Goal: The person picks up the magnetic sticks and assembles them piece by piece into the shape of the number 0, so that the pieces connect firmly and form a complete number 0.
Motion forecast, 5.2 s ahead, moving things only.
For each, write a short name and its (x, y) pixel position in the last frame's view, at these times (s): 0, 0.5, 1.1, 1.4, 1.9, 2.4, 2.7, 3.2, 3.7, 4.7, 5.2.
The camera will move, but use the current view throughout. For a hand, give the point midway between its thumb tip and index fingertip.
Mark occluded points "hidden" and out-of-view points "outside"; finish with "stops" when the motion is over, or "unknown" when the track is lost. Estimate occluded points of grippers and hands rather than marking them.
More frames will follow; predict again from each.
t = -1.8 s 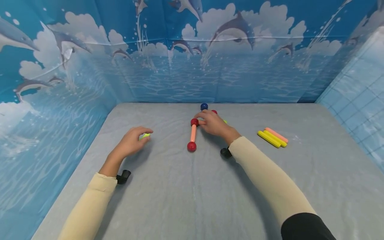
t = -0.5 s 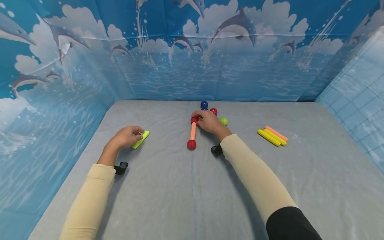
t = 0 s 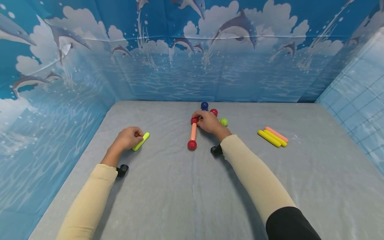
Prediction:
lime green magnetic stick: (141, 141) (144, 144) (170, 151) (183, 160) (188, 159) stops
left hand: (148, 138) (154, 138) (178, 144) (191, 152) (196, 151) (196, 150) (196, 149) (196, 149) (195, 150) (193, 151) (177, 144)
right hand: (201, 121) (200, 120) (199, 119) (200, 119) (199, 118) (199, 118) (199, 118) (198, 118) (198, 117) (200, 117) (242, 124)

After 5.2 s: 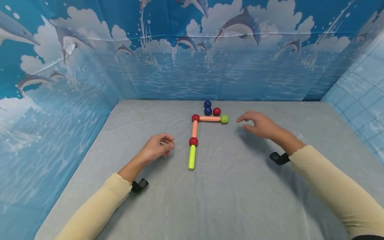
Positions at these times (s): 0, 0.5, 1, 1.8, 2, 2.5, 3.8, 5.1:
red magnetic ball: (217, 111) (217, 111) (217, 111) (217, 111) (217, 111) (217, 111) (217, 112) (222, 150)
left hand: (180, 143) (179, 139) (196, 138) (200, 141) stops
right hand: (246, 123) (273, 130) (275, 136) (273, 137) (273, 137) (254, 126) (223, 110) (224, 151)

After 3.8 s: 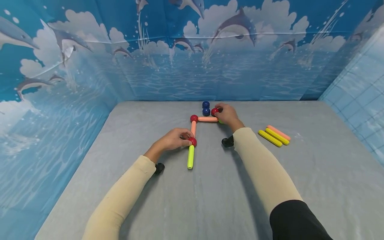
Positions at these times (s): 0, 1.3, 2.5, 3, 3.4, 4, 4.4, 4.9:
red magnetic ball: (215, 112) (221, 149) (200, 173) (194, 172) (192, 172) stops
right hand: (221, 110) (223, 150) (204, 174) (199, 173) (198, 174) (197, 175) (195, 174) (200, 171)

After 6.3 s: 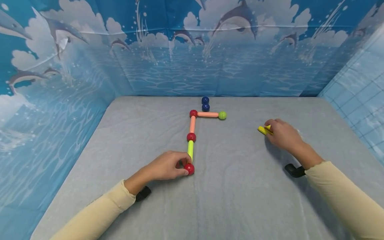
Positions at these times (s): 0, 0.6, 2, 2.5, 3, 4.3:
yellow magnetic stick: (264, 131) (264, 135) (235, 155) (228, 165) (218, 170) (208, 170)
right hand: (272, 132) (270, 135) (237, 154) (229, 164) (218, 169) (209, 170)

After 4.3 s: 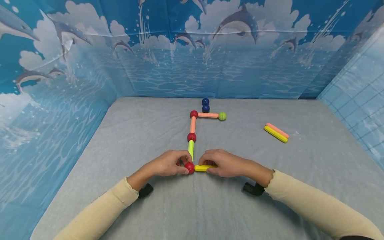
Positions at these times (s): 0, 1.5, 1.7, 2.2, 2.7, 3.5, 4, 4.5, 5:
blue magnetic ball: (206, 109) (206, 109) (206, 109) (206, 109) (207, 107) (209, 101) (210, 102) (220, 121) (229, 150)
right hand: (208, 169) (218, 113) (216, 109) (213, 106) (214, 106) (214, 100) (212, 102) (223, 124) (234, 152)

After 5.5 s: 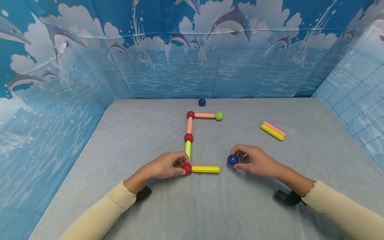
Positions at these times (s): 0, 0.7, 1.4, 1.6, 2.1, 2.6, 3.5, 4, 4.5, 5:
blue magnetic ball: (233, 160) (225, 169) stops
yellow magnetic stick: (272, 133) (272, 133) (272, 133) (272, 133) (272, 133) (272, 133) (268, 135) (268, 137) (258, 142) (241, 145)
left hand: (193, 169) (193, 170) (192, 169) (190, 159) (191, 138) (194, 136) stops
right hand: (239, 162) (231, 171) (230, 173) (229, 173) (246, 149) (280, 131) (274, 134) (273, 135) (260, 136) (244, 138)

